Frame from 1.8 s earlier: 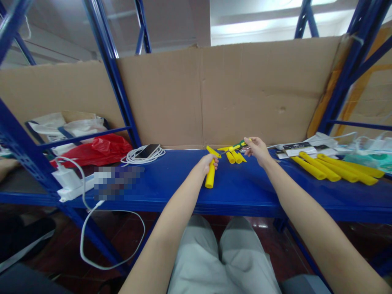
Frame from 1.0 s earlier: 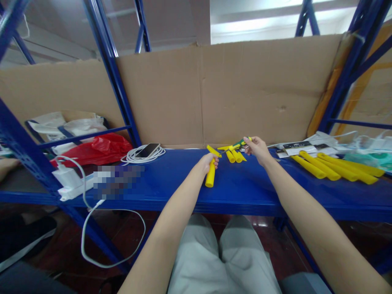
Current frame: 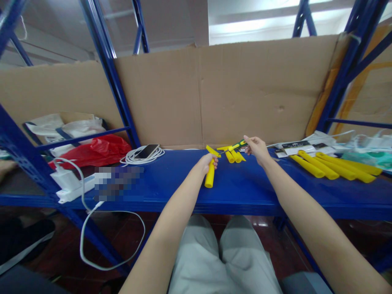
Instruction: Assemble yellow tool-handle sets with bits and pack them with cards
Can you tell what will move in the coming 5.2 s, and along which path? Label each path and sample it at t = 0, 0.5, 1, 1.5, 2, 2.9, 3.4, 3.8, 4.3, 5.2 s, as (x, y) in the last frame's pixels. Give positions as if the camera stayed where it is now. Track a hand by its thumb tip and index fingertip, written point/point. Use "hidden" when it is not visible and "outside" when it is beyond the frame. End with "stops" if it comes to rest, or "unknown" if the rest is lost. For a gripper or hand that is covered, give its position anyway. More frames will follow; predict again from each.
green and yellow screwdriver: (238, 145) (237, 145) (237, 146) (238, 146) (237, 144) (237, 145) (238, 146) (239, 148) (239, 150) (240, 153)
right hand: (242, 134)/(246, 141) (243, 135)/(242, 140) (241, 136)/(245, 143) (243, 134)/(243, 141) (241, 135)/(244, 141) (241, 135)/(243, 141) (241, 137)/(249, 145) (244, 140)/(248, 149) (245, 144)/(247, 151) (245, 145)/(247, 155)

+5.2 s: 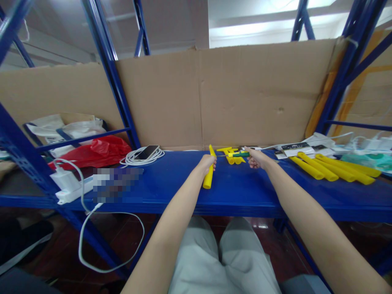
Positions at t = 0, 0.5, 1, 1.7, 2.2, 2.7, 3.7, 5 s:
yellow T-shaped tool handle: (211, 168) (210, 168) (211, 168) (211, 168) (209, 167) (209, 165) (223, 162) (224, 162)
green and yellow screwdriver: (239, 154) (238, 152) (238, 152) (239, 150) (239, 155) (233, 165) stops
left hand: (216, 160)/(217, 158) (216, 158)/(216, 157) (216, 159)/(216, 157) (217, 159)/(217, 158) (215, 157)/(214, 156) (213, 156)/(213, 150) (223, 166)/(229, 159) (222, 165)/(229, 158)
right hand: (245, 146)/(246, 157) (242, 145)/(247, 153) (242, 144)/(246, 153) (245, 142)/(242, 150) (243, 147)/(243, 154) (237, 161)/(239, 164) (256, 158)/(253, 155) (251, 161)/(250, 162)

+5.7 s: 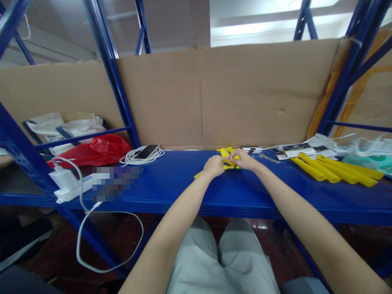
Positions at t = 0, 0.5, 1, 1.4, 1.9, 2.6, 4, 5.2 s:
yellow T-shaped tool handle: (224, 162) (224, 162) (223, 155) (224, 153) (219, 157) (217, 163) (219, 164) (220, 167)
left hand: (222, 165)/(229, 158) (222, 165)/(229, 158) (221, 160)/(226, 152) (220, 164)/(228, 151) (221, 159)/(225, 145) (224, 157)/(217, 142) (225, 158)/(219, 144) (232, 164)/(229, 149)
right hand: (231, 159)/(230, 161) (230, 158)/(230, 161) (231, 155)/(231, 151) (233, 153)/(233, 148) (252, 149)/(249, 148) (264, 160)/(265, 157) (258, 159)/(259, 157) (232, 150)/(235, 147)

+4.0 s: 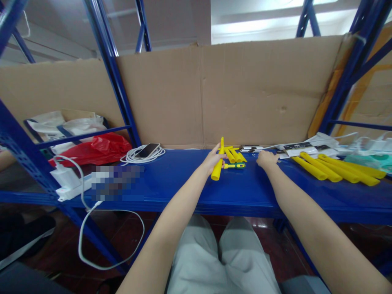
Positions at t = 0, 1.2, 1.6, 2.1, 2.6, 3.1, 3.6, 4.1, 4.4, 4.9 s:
green and yellow screwdriver: (235, 166) (235, 166) (235, 166) (235, 166) (235, 157) (244, 143) stops
left hand: (226, 157)/(219, 142) (232, 162)/(230, 148) (231, 163)/(230, 148) (224, 157)/(222, 145) (222, 156)/(217, 145) (222, 159)/(218, 148) (223, 159)/(220, 148) (222, 159)/(220, 148) (223, 158)/(220, 148) (222, 159)/(217, 148)
right hand: (259, 158)/(260, 156) (233, 149)/(236, 146) (232, 148)/(236, 146) (234, 156)/(235, 158) (235, 158)/(237, 157) (248, 133)/(250, 140) (247, 133)/(249, 139) (248, 132)/(249, 140) (248, 132)/(250, 139) (246, 135)/(249, 142)

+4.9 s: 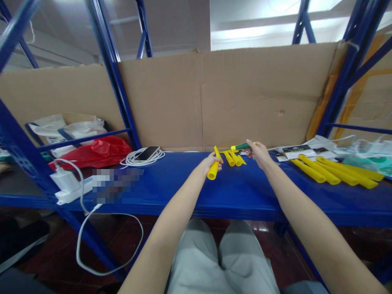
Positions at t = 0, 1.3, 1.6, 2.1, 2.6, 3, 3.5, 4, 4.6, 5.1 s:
right hand: (245, 138)/(247, 145) (250, 140)/(244, 145) (249, 140)/(244, 145) (250, 138)/(245, 143) (247, 141)/(245, 145) (250, 138)/(244, 143) (247, 141)/(246, 145) (253, 136)/(245, 141) (248, 140)/(247, 144) (249, 140)/(247, 144)

